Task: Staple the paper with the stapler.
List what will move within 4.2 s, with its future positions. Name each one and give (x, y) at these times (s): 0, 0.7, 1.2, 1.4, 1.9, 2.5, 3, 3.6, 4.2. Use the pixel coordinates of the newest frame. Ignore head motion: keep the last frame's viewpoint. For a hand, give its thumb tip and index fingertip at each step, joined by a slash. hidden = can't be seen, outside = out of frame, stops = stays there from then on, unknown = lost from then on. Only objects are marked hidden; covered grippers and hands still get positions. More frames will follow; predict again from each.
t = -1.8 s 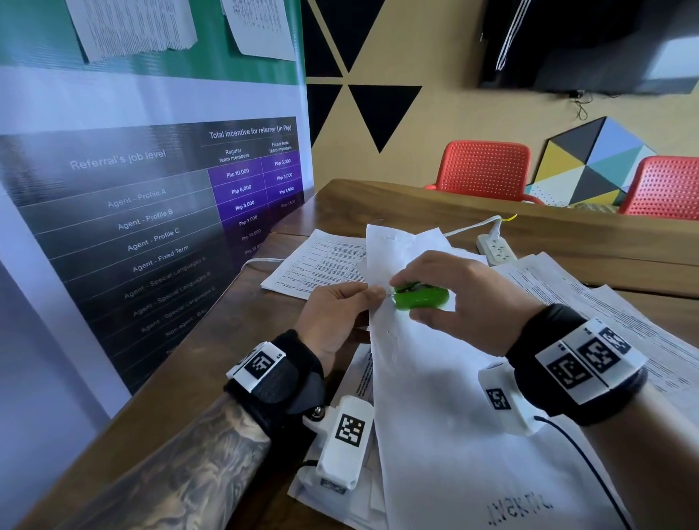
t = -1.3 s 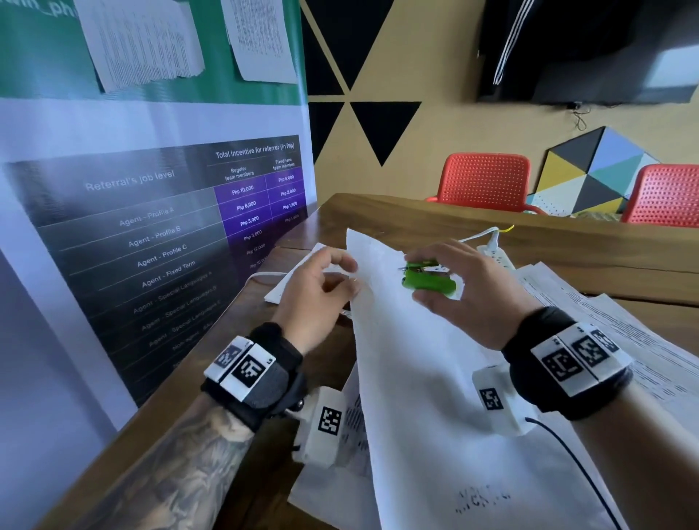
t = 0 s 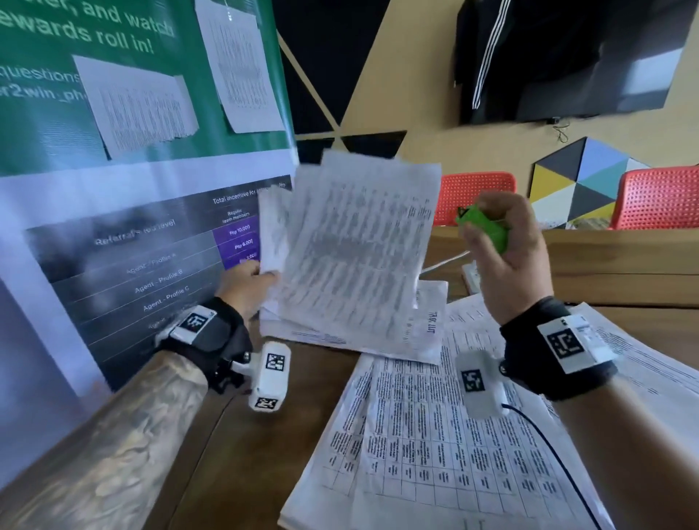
small green stapler: (484, 228) (388, 355) (384, 340) (385, 346) (387, 329) (386, 326) (393, 333) (451, 396) (451, 396)
bundle of printed task list sheets: (355, 251) (370, 328) (342, 321) (348, 319) (364, 319) (358, 321) (352, 327) (361, 330) (362, 328)
left hand: (289, 274)/(280, 284) (334, 332)/(338, 335) (324, 320)/(328, 324) (334, 317)/(340, 315) (342, 332)/(347, 319) (347, 331)/(351, 317) (348, 333)/(352, 320) (356, 337)/(361, 329) (356, 334)/(369, 337)
right hand: (467, 228)/(478, 205) (370, 374)/(362, 351) (360, 354)/(363, 337) (362, 363)/(368, 339) (362, 346)/(371, 327) (367, 340)/(362, 325) (369, 350)/(370, 333) (367, 338)/(376, 344) (371, 334)/(378, 340)

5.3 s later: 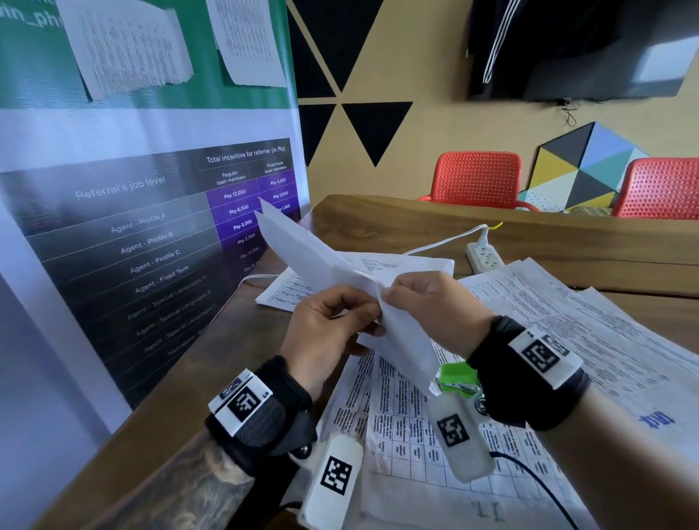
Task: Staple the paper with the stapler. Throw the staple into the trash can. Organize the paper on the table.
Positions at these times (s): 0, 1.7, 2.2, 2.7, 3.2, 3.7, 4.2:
bundle of printed task list sheets: (366, 290) (338, 349) (371, 336) (357, 359) (343, 356) (315, 283) (315, 211)
left hand: (374, 311)/(380, 309) outside (262, 345)/(234, 353) (282, 353)/(268, 352) (274, 368)/(266, 363) (271, 314)/(266, 306) (223, 219)/(245, 202)
right hand: (384, 291)/(408, 311) (334, 405)/(345, 381) (409, 354)/(446, 346) (415, 359)/(425, 318) (400, 360)/(415, 351) (385, 305)/(386, 284) (407, 235)/(404, 206)

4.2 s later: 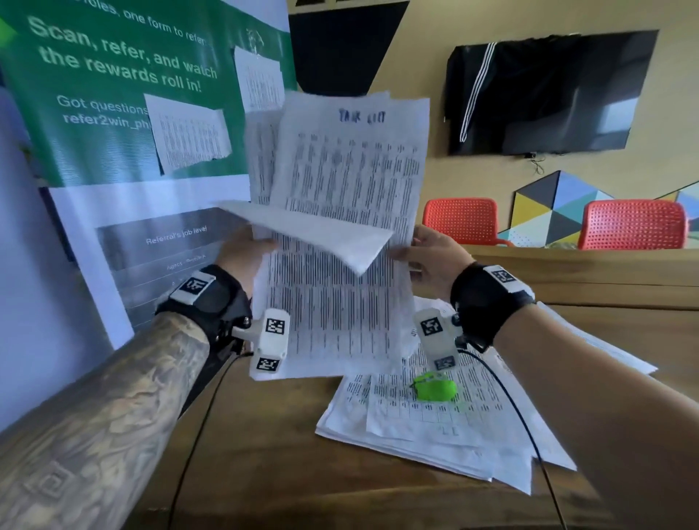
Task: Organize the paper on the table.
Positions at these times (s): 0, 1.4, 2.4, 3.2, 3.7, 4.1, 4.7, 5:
small green stapler: (435, 388) (435, 388) (435, 388) (435, 388) (423, 377) (425, 378) (420, 343) (432, 332)
bundle of printed task list sheets: (333, 246) (323, 232) (338, 296) (333, 256) (312, 271) (316, 269) (323, 257) (324, 244)
left hand: (275, 252)/(289, 241) (268, 241)/(274, 244) (260, 301)/(264, 301) (360, 295)/(360, 302) (342, 302)/(340, 304) (348, 299)/(338, 315) (358, 296)/(352, 303) (361, 294)/(353, 300)
right hand: (390, 258)/(388, 241) (402, 277)/(400, 265) (413, 288)/(409, 276) (405, 299)/(409, 297) (415, 359)/(417, 353) (414, 395)/(417, 374) (402, 318)/(392, 337) (417, 307)/(408, 326)

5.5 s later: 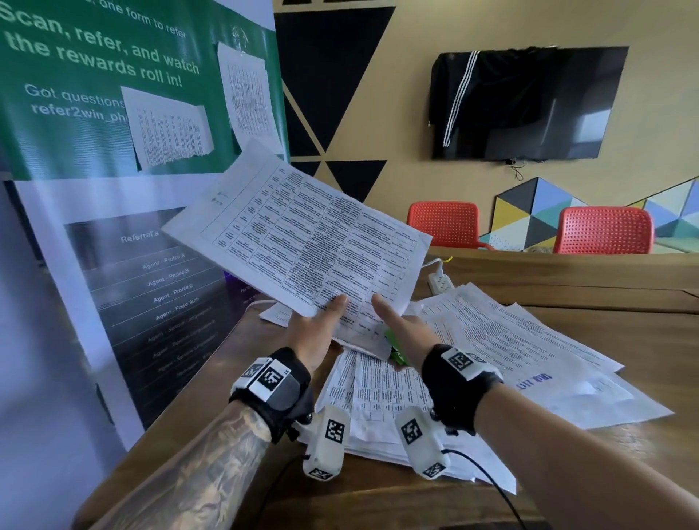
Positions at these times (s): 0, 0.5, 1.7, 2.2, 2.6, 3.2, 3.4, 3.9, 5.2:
small green stapler: (395, 348) (395, 350) (488, 342) (506, 334) (569, 263) (521, 270) (511, 267) (512, 247) (448, 331)
bundle of printed task list sheets: (306, 244) (309, 249) (355, 311) (319, 300) stops
bundle of printed sheets: (388, 402) (388, 402) (388, 402) (466, 381) (513, 296) (434, 272) (424, 273) (389, 262) (390, 389)
left hand: (349, 287)/(337, 302) (341, 285)/(334, 300) (358, 341)/(342, 347) (355, 352)/(347, 355) (378, 311)/(370, 321) (379, 282)/(370, 288) (368, 262)/(353, 270) (321, 231)/(327, 232) (368, 437)/(361, 436)
right hand: (372, 293)/(370, 334) (366, 296)/(382, 336) (488, 353)/(498, 358) (493, 359)/(508, 357) (537, 275)/(543, 260) (483, 283)/(492, 265) (478, 281)/(484, 262) (484, 255)/(486, 243) (436, 349)/(446, 332)

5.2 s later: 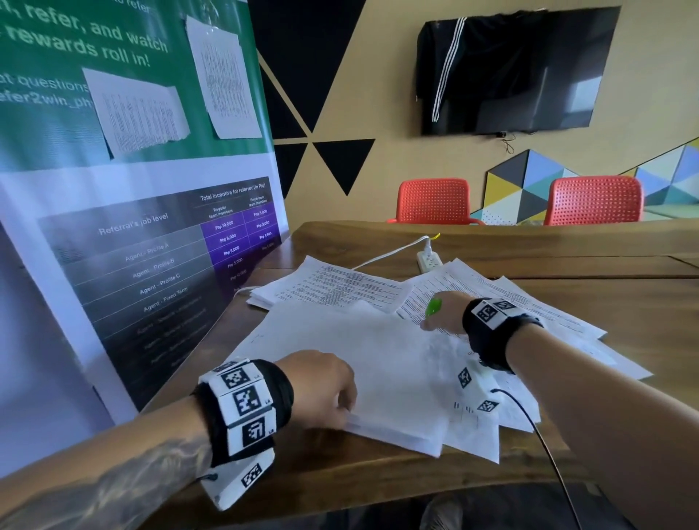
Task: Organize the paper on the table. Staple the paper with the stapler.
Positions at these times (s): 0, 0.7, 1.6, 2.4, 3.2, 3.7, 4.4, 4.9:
small green stapler: (434, 307) (448, 287) (434, 276) (365, 314) (361, 295) stops
bundle of printed sheets: (366, 366) (369, 302) (396, 314) (397, 324) (383, 330) stops
left hand: (353, 414)/(346, 413) (335, 382)/(331, 370) (343, 322)/(344, 328) (340, 324)/(341, 326) (337, 304)/(340, 303) (339, 296)/(343, 301) (341, 296)/(347, 298) (340, 294)/(347, 297)
right hand: (422, 325)/(433, 308) (438, 310)/(450, 302) (415, 271)/(418, 258) (353, 320)/(358, 315) (349, 305)/(352, 295) stops

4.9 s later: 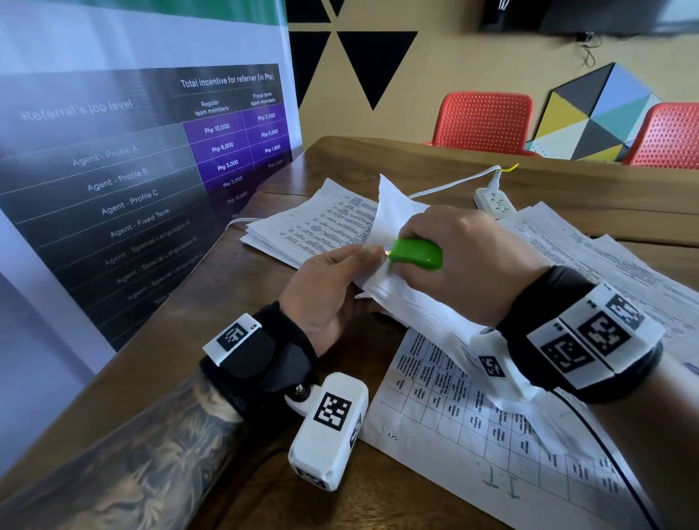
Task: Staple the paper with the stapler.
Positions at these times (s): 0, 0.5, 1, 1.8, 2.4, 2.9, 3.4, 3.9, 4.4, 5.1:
small green stapler: (416, 254) (423, 248) (423, 260) (415, 228) (394, 176) (369, 201) (375, 216) (379, 221) (391, 222) (391, 222)
bundle of printed sheets: (437, 311) (446, 309) (442, 300) (418, 281) (413, 270) (409, 246) (406, 259) (403, 262) (410, 265) (416, 259)
left hand: (383, 251)/(394, 256) (388, 262)/(392, 266) (385, 258)/(389, 263) (340, 224)/(347, 197) (349, 228)/(344, 252) (328, 207)/(339, 220) (340, 215)/(353, 226) (344, 214)/(354, 227) (354, 217)/(363, 228) (353, 209)/(366, 229)
right hand: (395, 263)/(404, 252) (397, 265)/(403, 250) (399, 249)/(406, 265) (413, 262)/(396, 216) (379, 194)/(372, 160) (357, 210)/(347, 192) (360, 226)/(357, 211) (364, 235)/(355, 218) (375, 237)/(367, 217) (378, 234)/(368, 206)

